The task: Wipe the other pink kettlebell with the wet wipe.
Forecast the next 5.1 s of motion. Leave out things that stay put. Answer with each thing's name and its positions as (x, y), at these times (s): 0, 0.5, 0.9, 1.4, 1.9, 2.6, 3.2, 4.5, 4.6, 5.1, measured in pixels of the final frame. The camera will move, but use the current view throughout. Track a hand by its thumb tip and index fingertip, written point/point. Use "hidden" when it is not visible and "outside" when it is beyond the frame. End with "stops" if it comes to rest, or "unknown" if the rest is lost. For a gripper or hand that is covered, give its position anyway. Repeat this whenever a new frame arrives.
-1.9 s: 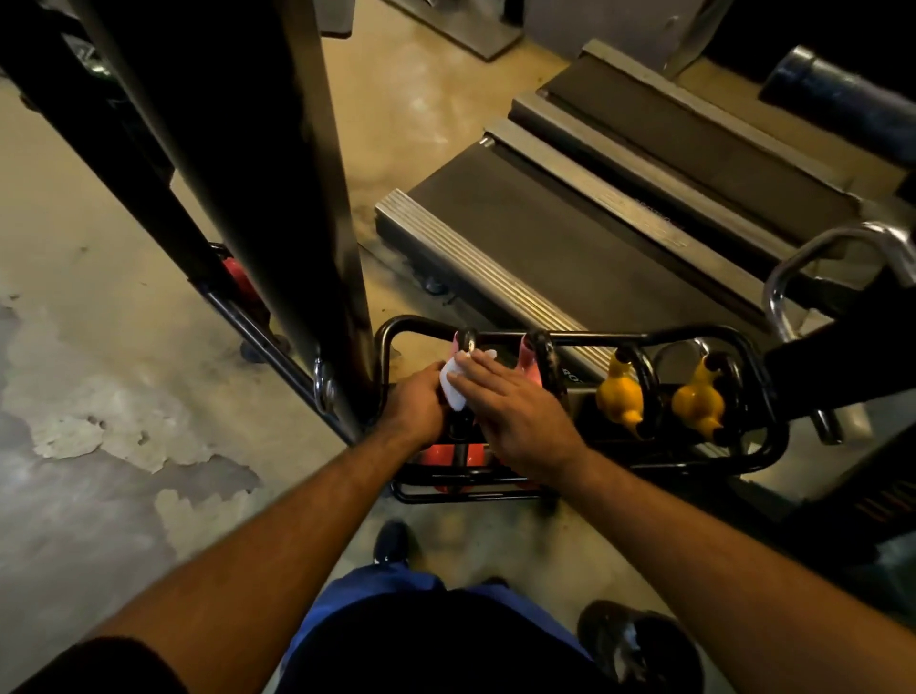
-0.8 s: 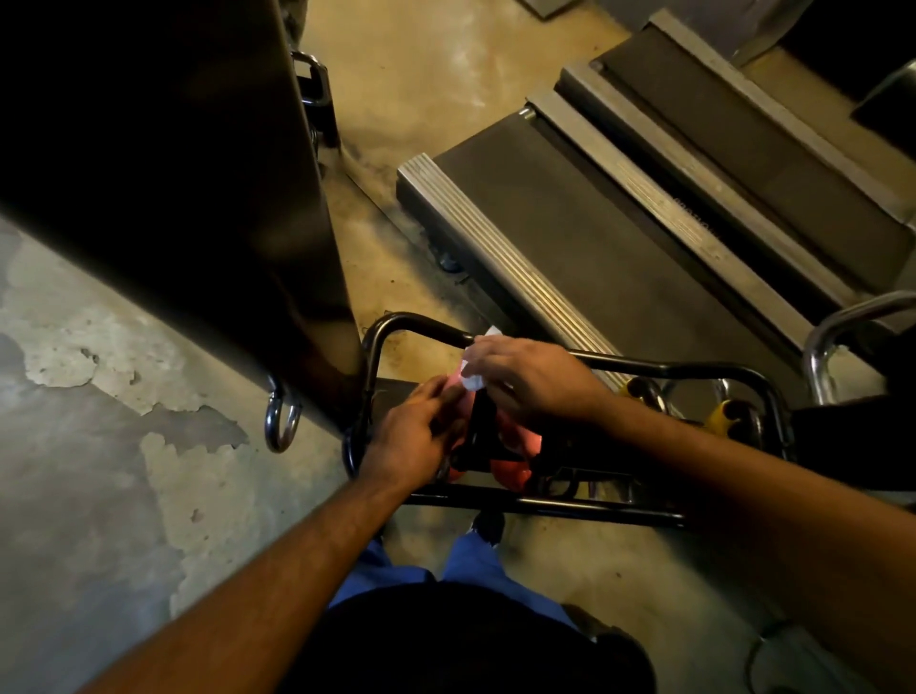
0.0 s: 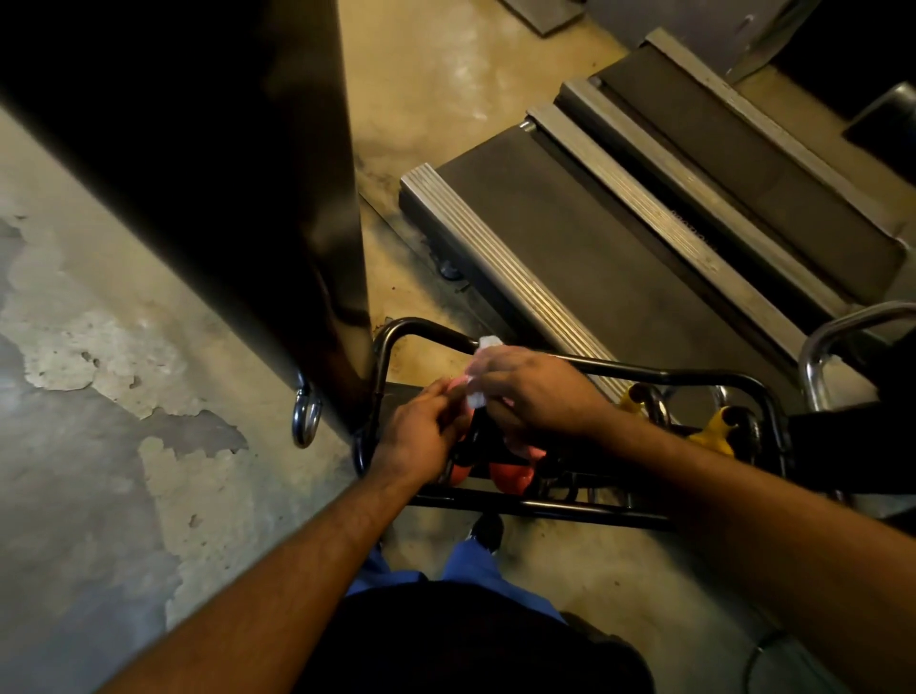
white wet wipe: (482, 369) (485, 374) (479, 402) (489, 398) (477, 429) (484, 424) (487, 415) (485, 356) (484, 350) (479, 340)
left hand: (466, 412)/(466, 377) (469, 412)/(467, 377) (466, 411)/(465, 377) (467, 405)/(470, 379) (459, 407)/(466, 393) (458, 407)/(465, 402) (467, 405)/(474, 400) (437, 396)/(454, 397) (440, 403)/(452, 401) (444, 413)/(453, 399)
right hand: (478, 401)/(470, 399) (488, 441)/(468, 419) (489, 487)/(462, 457) (488, 454)/(468, 413) (466, 471)/(493, 421) (470, 448)/(493, 411) (473, 446)/(497, 404) (469, 371)/(471, 341) (480, 363)/(471, 335) (490, 351)/(464, 337)

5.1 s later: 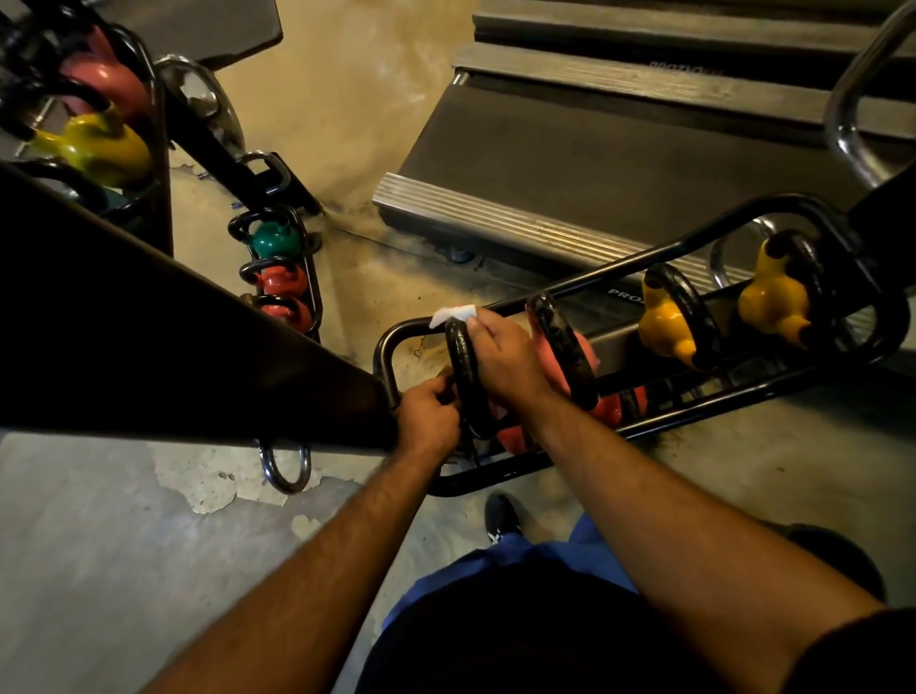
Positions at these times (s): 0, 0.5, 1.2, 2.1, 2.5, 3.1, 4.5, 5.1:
white wet wipe: (454, 315) (446, 341) (501, 381) (486, 390) (454, 350) (495, 415) (513, 420) (597, 424)
left hand: (463, 395)/(467, 378) (456, 391)/(467, 387) (469, 395)/(474, 379) (476, 394)/(471, 368) (472, 392)/(469, 373) (474, 386)/(465, 361) (468, 389)/(468, 370) (494, 419)/(480, 390)
right hand: (468, 320)/(439, 319) (464, 362)/(443, 334) (485, 384)/(479, 388) (478, 302)/(464, 351) (449, 269)/(449, 346) (500, 355)/(466, 389) (523, 401)/(509, 398) (598, 406)/(596, 405)

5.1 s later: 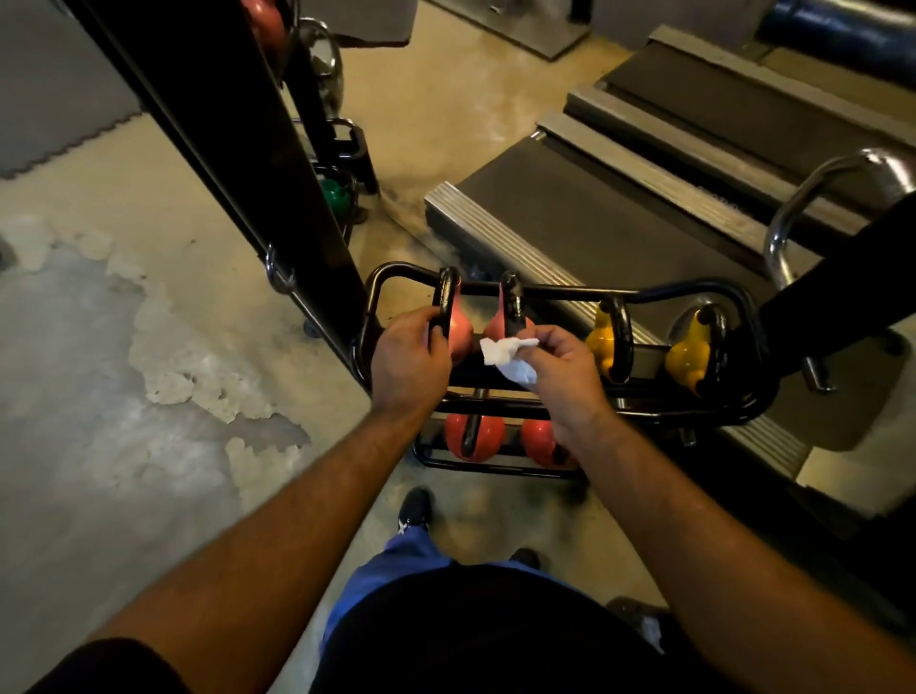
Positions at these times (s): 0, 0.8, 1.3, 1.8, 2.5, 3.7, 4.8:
white wet wipe: (510, 358) (517, 277) (511, 267) (501, 272) (502, 268) (514, 309) (518, 308)
left hand: (437, 324)/(437, 304) (496, 315)/(510, 308) (498, 321)/(514, 322) (500, 326)/(510, 310) (500, 328)/(513, 307) (501, 318)/(511, 310) (511, 327)/(515, 314)
right hand: (516, 347)/(513, 339) (541, 279)/(521, 266) (520, 299)/(502, 286) (522, 297)/(500, 298) (512, 306)/(498, 277) (538, 347)/(509, 327) (547, 350)/(522, 334)

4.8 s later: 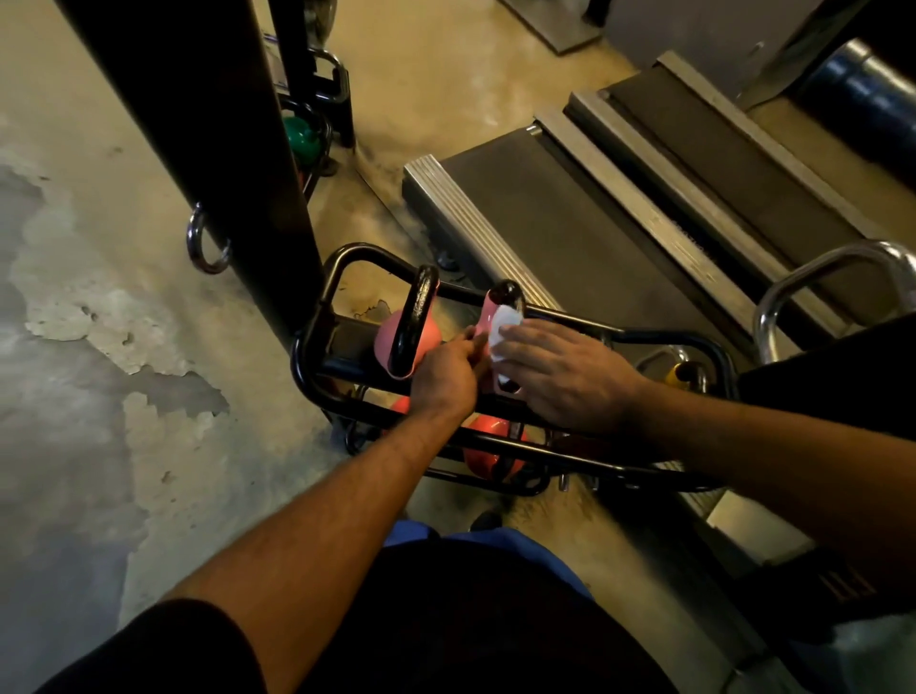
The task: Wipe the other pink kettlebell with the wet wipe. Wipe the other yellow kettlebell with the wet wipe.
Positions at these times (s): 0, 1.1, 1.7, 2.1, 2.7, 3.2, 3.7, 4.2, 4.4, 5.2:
white wet wipe: (502, 332) (516, 363) (512, 353) (505, 312) (488, 344) (511, 385) (530, 394) (535, 406) (562, 423) (622, 366)
left hand: (489, 351)/(495, 336) (471, 355)/(486, 341) (483, 363)/(491, 345) (482, 360)/(494, 338) (478, 366)/(488, 360) (479, 356)/(490, 338) (485, 362)/(494, 348) (479, 362)/(481, 345) (518, 378)/(516, 350) (578, 377)/(576, 361)
right hand: (526, 388)/(500, 363) (506, 393)/(508, 361) (522, 354)/(496, 344) (527, 279)/(482, 315) (510, 340)/(489, 344) (514, 390)/(498, 370) (538, 393)/(523, 388) (531, 413)/(541, 383) (556, 421)/(563, 413) (634, 372)/(625, 364)

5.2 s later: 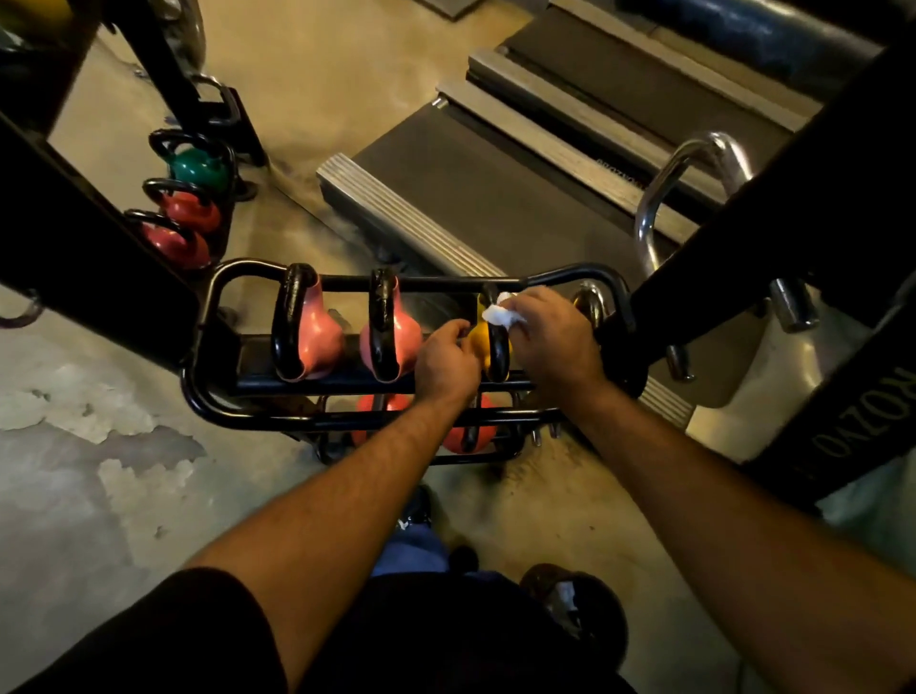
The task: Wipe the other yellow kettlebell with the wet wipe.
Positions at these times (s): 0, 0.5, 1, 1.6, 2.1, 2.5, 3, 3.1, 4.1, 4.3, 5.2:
white wet wipe: (501, 313) (481, 319) (483, 285) (475, 292) (475, 290) (478, 299) (486, 284) (481, 283) (485, 325) (492, 301) (495, 362)
left hand: (471, 334)/(470, 320) (492, 345)/(490, 321) (492, 343)/(498, 320) (487, 349)/(487, 312) (487, 349)/(495, 321) (485, 347)/(494, 326) (494, 340)/(497, 316) (490, 342)/(497, 320) (492, 341)/(497, 328) (494, 336)/(496, 322) (497, 344)/(501, 326)
right hand: (511, 316)/(505, 311) (499, 356)/(485, 317) (496, 295)/(476, 286) (486, 288)/(471, 295) (488, 297)/(468, 285) (489, 313)/(471, 302) (495, 293)/(483, 276) (493, 282)/(482, 273) (496, 347)/(480, 337) (504, 305)/(492, 296) (509, 386)/(492, 365)

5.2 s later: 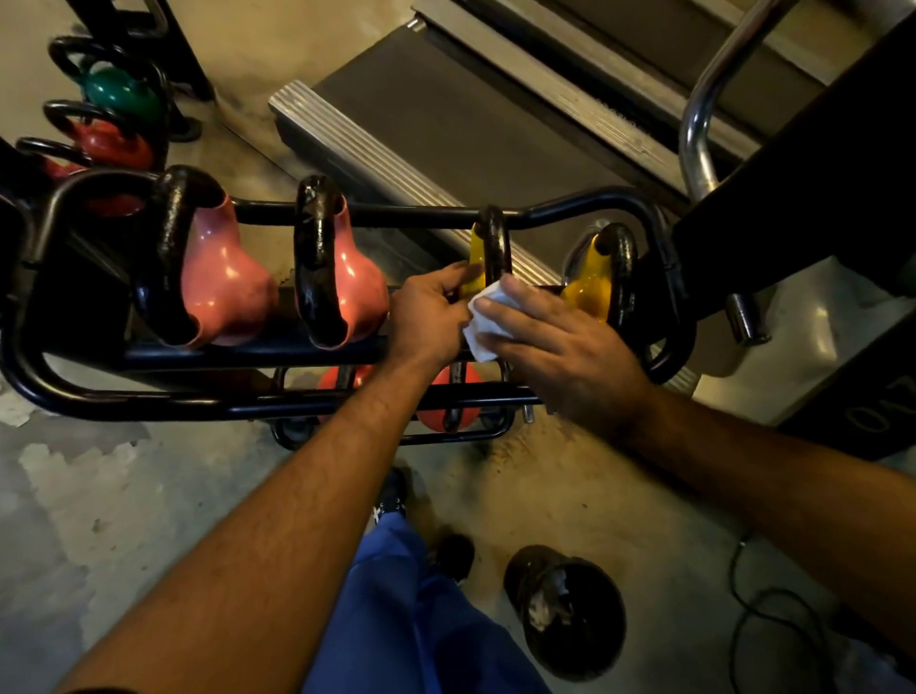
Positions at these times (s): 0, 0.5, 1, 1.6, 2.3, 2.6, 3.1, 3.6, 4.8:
white wet wipe: (488, 321) (481, 282) (469, 281) (477, 262) (514, 246) (497, 311) (484, 290) (475, 250) (503, 302)
left hand: (489, 297)/(495, 272) (485, 289)/(489, 266) (480, 297)/(489, 282) (489, 295)/(492, 286) (488, 301)/(498, 275) (496, 298)/(497, 270) (484, 304)/(485, 271) (471, 301)/(476, 312) (491, 298)/(498, 255)
right hand: (507, 353)/(483, 325) (500, 308)/(483, 285) (490, 311)/(462, 286) (505, 274)/(478, 247) (528, 246)/(503, 239) (506, 296)/(491, 311) (512, 232)/(468, 280) (509, 152)/(454, 255) (519, 274)/(491, 298)

